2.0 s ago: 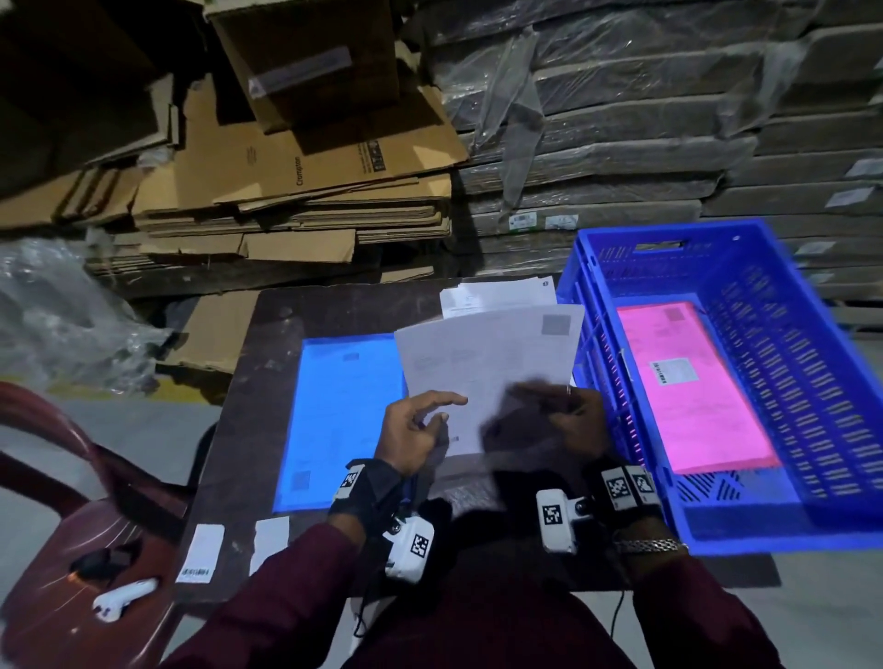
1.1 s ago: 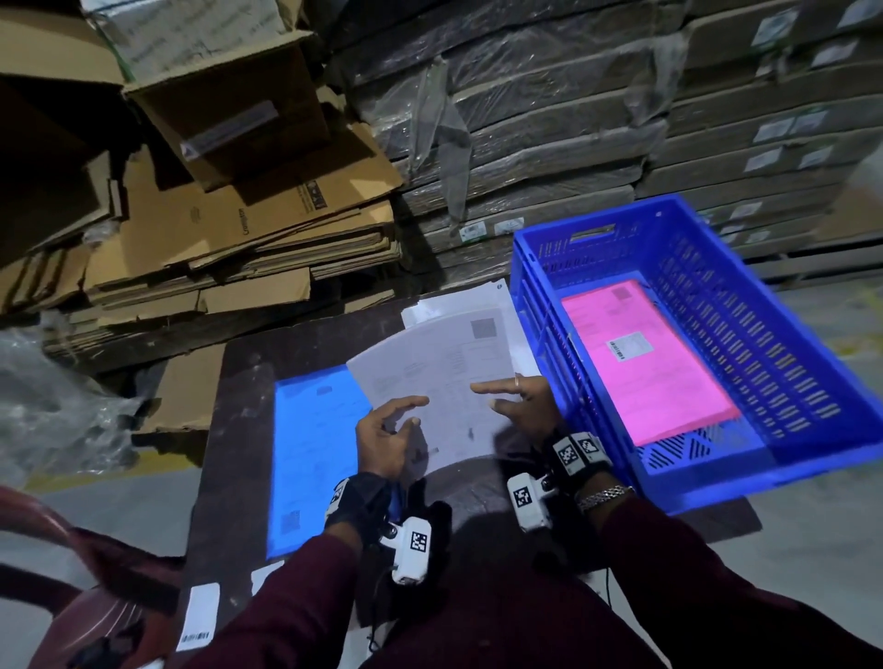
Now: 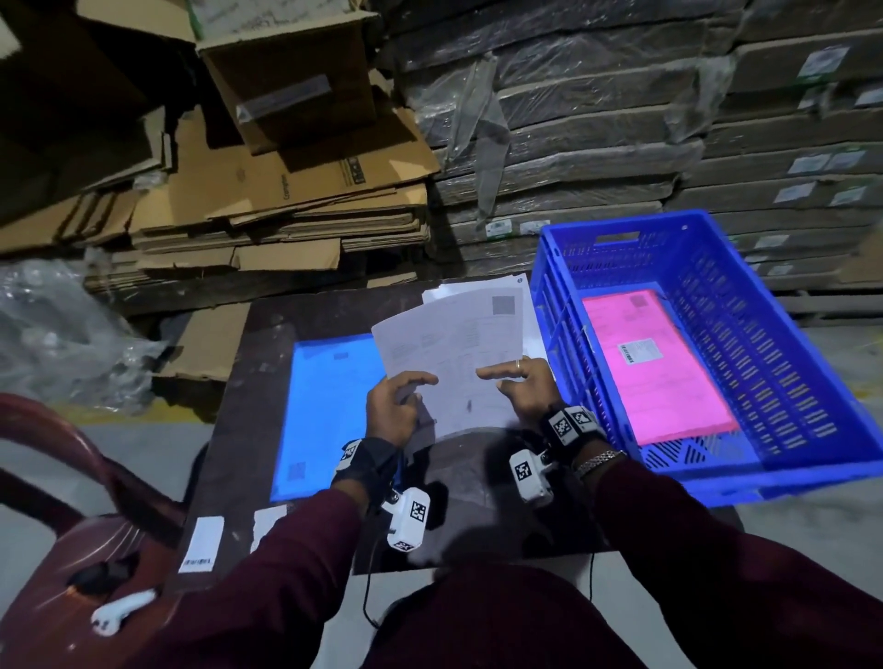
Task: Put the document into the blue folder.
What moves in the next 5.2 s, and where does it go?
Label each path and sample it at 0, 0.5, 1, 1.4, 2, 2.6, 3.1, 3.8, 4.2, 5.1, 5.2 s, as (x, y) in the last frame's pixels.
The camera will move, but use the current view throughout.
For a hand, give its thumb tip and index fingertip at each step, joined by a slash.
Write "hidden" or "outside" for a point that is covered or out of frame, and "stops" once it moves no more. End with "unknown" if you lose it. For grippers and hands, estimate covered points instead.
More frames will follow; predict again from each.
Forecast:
white document with QR code: (454, 363) (449, 371) (452, 365) (478, 358) (474, 374) (449, 389) (421, 380) (419, 380) (425, 387) (402, 406) (400, 406)
left hand: (408, 405)/(433, 387) (402, 426)/(430, 402) (391, 408)/(418, 384) (376, 437)/(360, 426) (406, 447)/(381, 451) (367, 438)/(361, 446) (376, 438)/(368, 448) (369, 451)/(371, 452) (374, 449)/(371, 455) (383, 451)/(377, 456) (385, 454)/(378, 458)
right hand: (508, 387)/(483, 371) (505, 391)/(479, 378) (490, 380)/(477, 359) (506, 362)/(495, 334) (513, 369)/(494, 343) (490, 372)/(467, 356) (461, 373)/(442, 352) (456, 375)/(439, 350) (456, 376)/(448, 349) (436, 412)/(427, 378) (433, 412)/(422, 379)

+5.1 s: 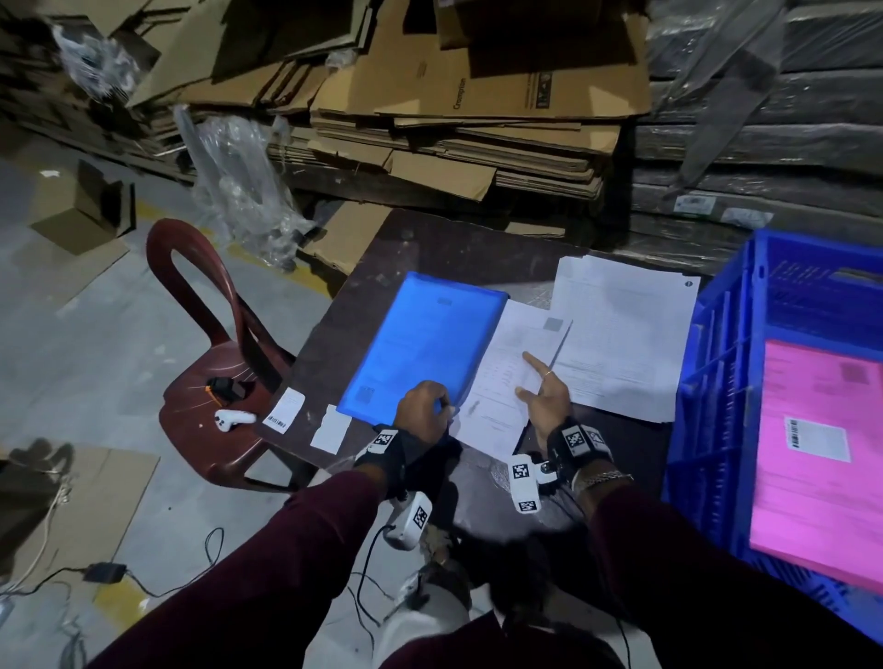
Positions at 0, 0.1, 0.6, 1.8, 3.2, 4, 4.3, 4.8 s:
white document with printed table: (621, 337) (621, 337) (621, 337) (621, 337) (621, 337) (609, 329) (593, 331) (581, 302)
left hand: (449, 409)/(441, 412) (450, 413)/(442, 413) (410, 419)/(405, 372) (394, 415)/(383, 363) (532, 357)/(536, 312) (574, 350)/(567, 324) (552, 333)/(560, 308) (524, 321)/(517, 264)
right hand: (518, 394)/(524, 356) (515, 393)/(517, 355) (535, 396)/(528, 368) (467, 393)/(480, 360) (616, 371)/(639, 338) (638, 377)/(662, 348) (641, 371)/(647, 340) (638, 369)/(616, 324)

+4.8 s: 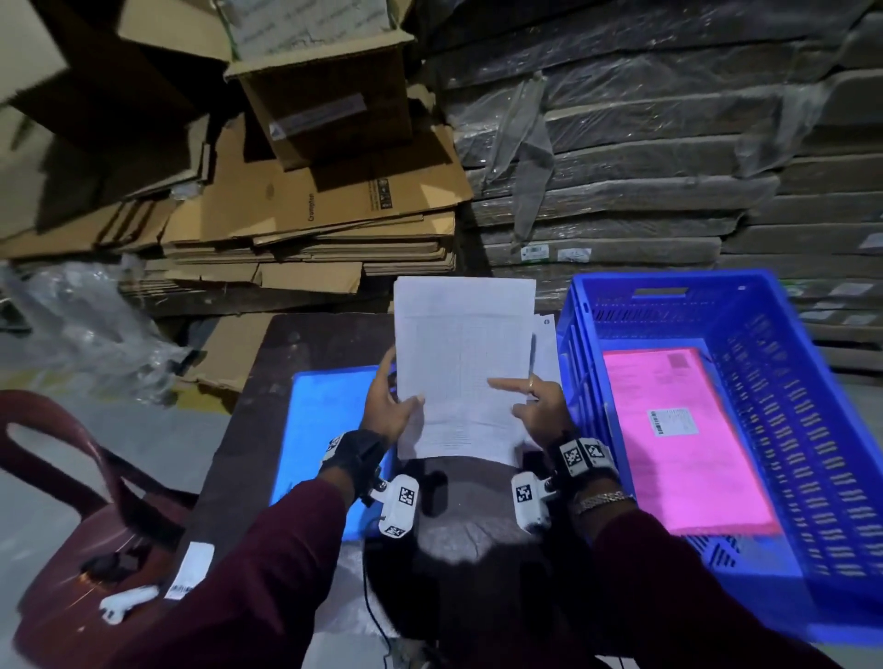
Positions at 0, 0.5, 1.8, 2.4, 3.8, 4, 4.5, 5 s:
white document with printed table: (462, 368) (477, 413) (472, 427) (476, 428) (439, 451) (414, 452) (464, 406) (484, 398)
left hand: (420, 398)/(399, 349) (421, 430)/(424, 406) (422, 434)/(417, 400) (421, 443)/(392, 377) (378, 441)/(384, 440) (353, 440)/(359, 437) (393, 500)/(356, 475) (380, 486)/(362, 478)
right hand: (524, 412)/(495, 380) (533, 448)/(501, 430) (529, 453)/(499, 439) (533, 452)/(507, 427) (486, 446)/(477, 410) (460, 453)/(452, 412) (496, 410)/(484, 372) (513, 402)/(508, 361)

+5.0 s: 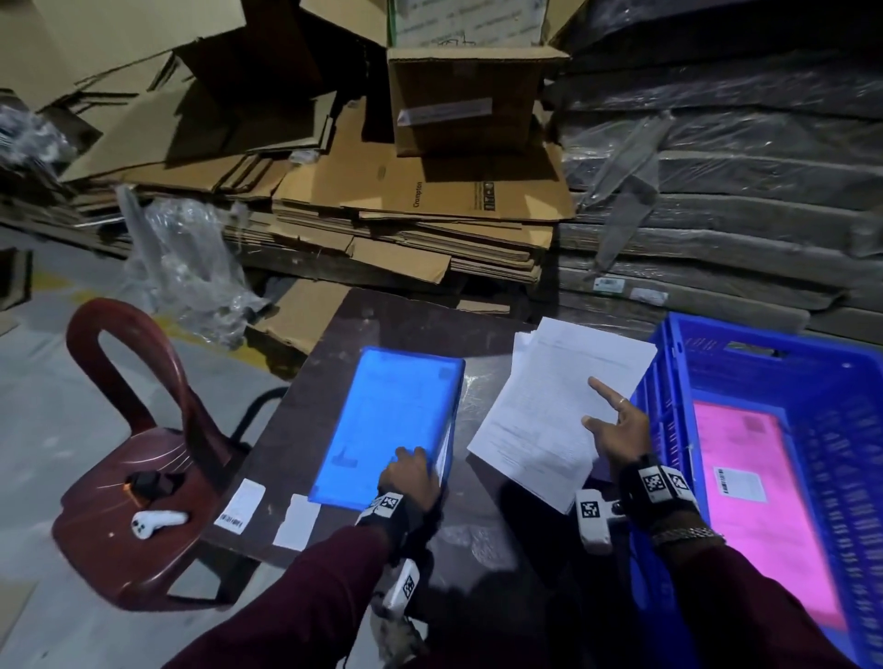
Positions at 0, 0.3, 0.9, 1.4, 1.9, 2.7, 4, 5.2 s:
white document with printed table: (559, 411) (537, 406) (491, 431) (488, 443) (489, 445) (483, 444) (477, 451) (473, 444)
left hand: (434, 472)/(417, 460) (415, 460)/(409, 475) (422, 459)/(414, 467) (419, 458)/(414, 458) (421, 458)/(413, 457) (425, 463)/(415, 461) (415, 451)/(407, 455) (412, 457)/(406, 459)
right hand: (587, 422)/(591, 380) (563, 419)/(569, 382) (513, 440)/(506, 404) (519, 447)/(503, 417) (522, 452)/(511, 421) (527, 442)/(514, 405) (518, 434)/(518, 399) (515, 428)/(510, 399)

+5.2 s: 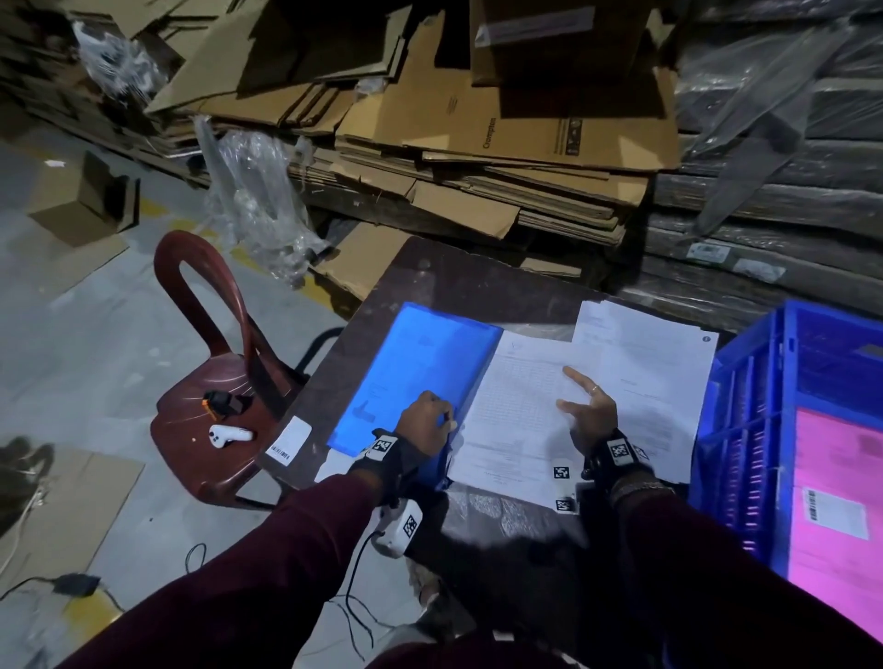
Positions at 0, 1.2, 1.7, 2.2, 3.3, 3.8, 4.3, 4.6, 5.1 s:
blue plastic folder: (417, 385) (417, 388) (430, 395) (437, 399) (437, 393) stops
white document with printed table: (517, 418) (491, 415) (478, 413) (456, 405) hidden hidden hidden hidden hidden
left hand: (451, 422)/(445, 424) (454, 428)/(445, 431) (400, 413)/(393, 367) (391, 405)/(390, 368) (408, 446)/(416, 386) (430, 431)/(431, 398) (547, 419)/(552, 403) (572, 415)/(573, 386) (584, 402)/(568, 378)
right hand: (565, 408)/(565, 376) (514, 432)/(514, 394) (515, 440)/(529, 401) (487, 424)/(515, 397) (445, 458)/(469, 404) (493, 453)/(510, 408) (642, 440)/(685, 417) (638, 449)/(678, 419) (635, 454)/(663, 426)

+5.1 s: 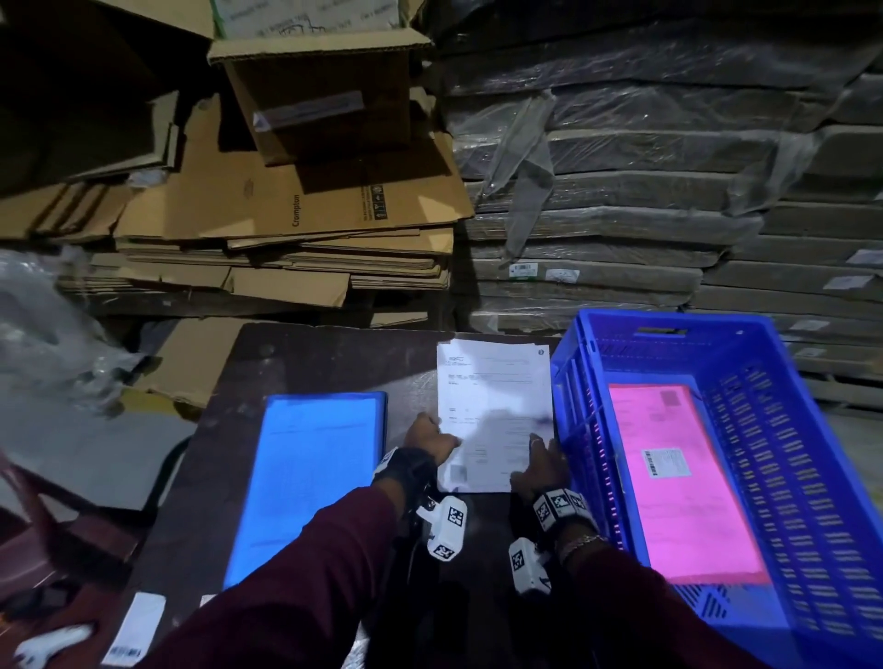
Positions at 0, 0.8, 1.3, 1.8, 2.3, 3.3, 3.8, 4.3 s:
white document with round logo: (495, 414) (473, 468) (473, 486) (464, 445) (465, 429) (468, 469) (450, 486) (441, 475)
left hand: (460, 445)/(440, 427) (433, 493)/(422, 478) (436, 515)/(415, 495) (411, 486)/(397, 437) (406, 477)/(423, 450) (390, 513)/(427, 501) (394, 528)/(421, 510) (393, 490)/(400, 475)
right hand: (517, 476)/(531, 439) (517, 515)/(526, 479) (499, 528)/(521, 503) (509, 513)/(524, 467) (533, 496)/(506, 442) (527, 511)/(492, 492) (510, 519)/(488, 499) (490, 493)/(480, 465)

